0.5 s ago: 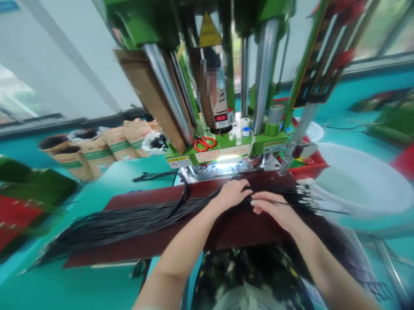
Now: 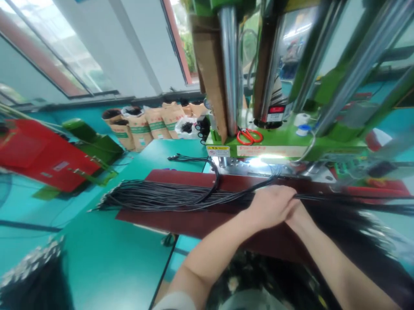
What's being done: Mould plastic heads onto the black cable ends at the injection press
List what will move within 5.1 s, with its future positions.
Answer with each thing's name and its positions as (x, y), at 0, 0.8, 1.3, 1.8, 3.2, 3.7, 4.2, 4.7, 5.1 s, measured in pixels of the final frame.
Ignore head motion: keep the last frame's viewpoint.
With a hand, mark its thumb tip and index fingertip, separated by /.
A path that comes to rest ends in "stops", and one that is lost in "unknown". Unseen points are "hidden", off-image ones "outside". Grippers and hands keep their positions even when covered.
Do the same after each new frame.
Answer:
bunch of black cables with metal plugs: (299, 197) (307, 198) (324, 209) (336, 280) (288, 233) (289, 237) (310, 244) stops
metal fixture bar: hidden hidden hidden hidden (293, 178) (305, 202) (320, 210) (321, 211) (316, 209)
left hand: (296, 200)/(296, 197) (294, 197)/(293, 198) (297, 206)/(296, 208) outside/(310, 304) (296, 215)/(292, 220) (309, 221)/(295, 225) (333, 242)/(320, 243) (336, 244)/(320, 244) (330, 241)/(318, 244)
right hand: (278, 192)/(278, 193) (326, 201)/(321, 201) (382, 217)/(362, 195) (349, 268)/(315, 255) (303, 183)/(296, 176) (321, 225)/(318, 224) (341, 232)/(321, 222) (341, 234)/(322, 220) (332, 235)/(318, 221)

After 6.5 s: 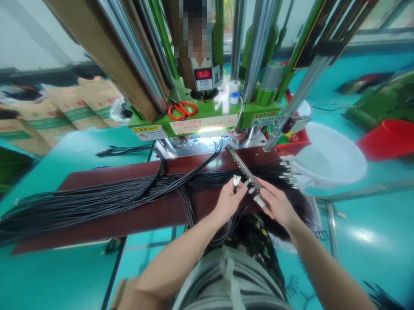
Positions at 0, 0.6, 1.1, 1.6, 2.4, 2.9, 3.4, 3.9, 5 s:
bunch of black cables with metal plugs: (241, 200) (238, 201) (234, 200) (234, 201) (234, 201) (232, 202) (231, 192) (239, 195) (240, 194)
metal fixture bar: (245, 170) (241, 174) (242, 173) (237, 177) (237, 177) (233, 180) (247, 170) (245, 167) (245, 167)
left hand: (248, 186)/(241, 190) (247, 188)/(240, 192) (235, 180)/(235, 188) (239, 184)/(236, 193) (232, 177)/(228, 185) (232, 180)/(226, 189) (213, 178)/(219, 180) (235, 186)/(238, 188) (239, 179)/(240, 185)
right hand: (260, 188)/(253, 178) (256, 192)/(250, 181) (257, 190)/(251, 180) (255, 193)/(248, 182) (256, 192)/(250, 183) (253, 197)/(245, 184) (259, 180)/(256, 175) (249, 182)/(243, 182) (245, 186)/(248, 197)

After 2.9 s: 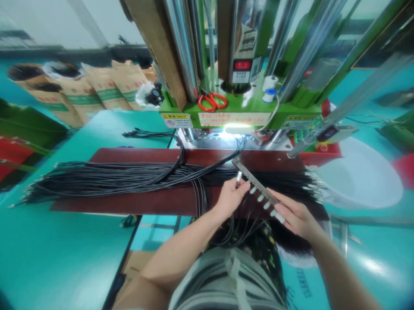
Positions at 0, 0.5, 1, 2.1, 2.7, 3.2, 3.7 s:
bunch of black cables with metal plugs: (250, 205) (251, 194) (263, 201) (263, 199) (262, 202) (262, 197) (256, 193)
metal fixture bar: (256, 183) (271, 175) (281, 173) stops
left hand: (253, 183)/(245, 190) (240, 178)/(244, 181) (259, 190)/(261, 192) (263, 184)/(262, 189) (262, 189)/(260, 196) (258, 178)/(257, 182) (257, 165)/(250, 166)
right hand: (274, 204)/(266, 189) (282, 188)/(277, 181) (277, 189)/(268, 188) (270, 192)/(273, 204) (270, 187)/(267, 192) (295, 245)/(300, 259) (328, 249)/(326, 239)

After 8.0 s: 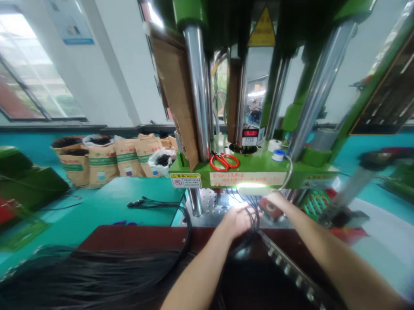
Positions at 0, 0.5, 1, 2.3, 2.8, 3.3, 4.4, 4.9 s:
bunch of black cables with metal plugs: (275, 276) (275, 276) (275, 276) (275, 276) (285, 299) outside (251, 219) (252, 219)
bunch of black cables with moulded heads: (251, 220) (252, 216) (272, 242) (131, 204) (164, 205) stops
metal fixture bar: (290, 263) (290, 263) (290, 263) (290, 263) (289, 262) (286, 253) hidden hidden
metal fixture bar: hidden hidden (251, 199) (270, 230) (273, 233) stops
left hand: (249, 206)/(252, 206) (248, 199)/(256, 198) (276, 229)/(282, 234) (129, 197)/(130, 195) (153, 193)/(159, 202) outside (247, 200)/(252, 202) (245, 202)/(249, 204)

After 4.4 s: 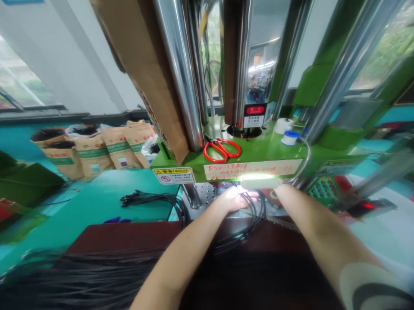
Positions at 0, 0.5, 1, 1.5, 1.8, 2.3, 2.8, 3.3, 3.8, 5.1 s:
bunch of black cables with metal plugs: (255, 211) (256, 211) (253, 213) (253, 210) (249, 211) (250, 210) (248, 211) (249, 213) (245, 205) (252, 206)
left hand: (249, 189)/(254, 190) (247, 192)/(251, 194) (229, 191)/(225, 181) (228, 188)/(227, 183) (238, 186)/(233, 182) (235, 184)/(234, 183) (243, 186)/(242, 186) (241, 180)/(241, 180) (219, 188)/(225, 176) (239, 187)/(236, 177)

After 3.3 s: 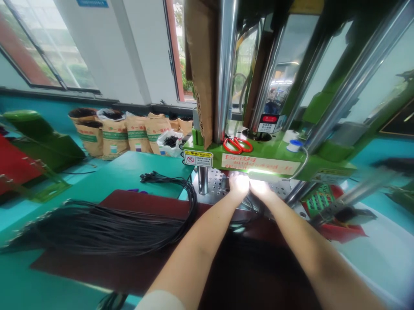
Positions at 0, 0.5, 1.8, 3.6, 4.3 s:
bunch of black cables with metal plugs: (249, 205) (247, 198) (252, 201) (259, 213) (259, 213)
left hand: (246, 177)/(246, 178) (226, 181)/(232, 173) (243, 184)/(242, 176) (228, 284)/(237, 279) unknown
right hand: (246, 178)/(247, 179) (260, 188)/(254, 182) (250, 183)/(251, 183) (280, 242)/(275, 241) outside/(330, 301)

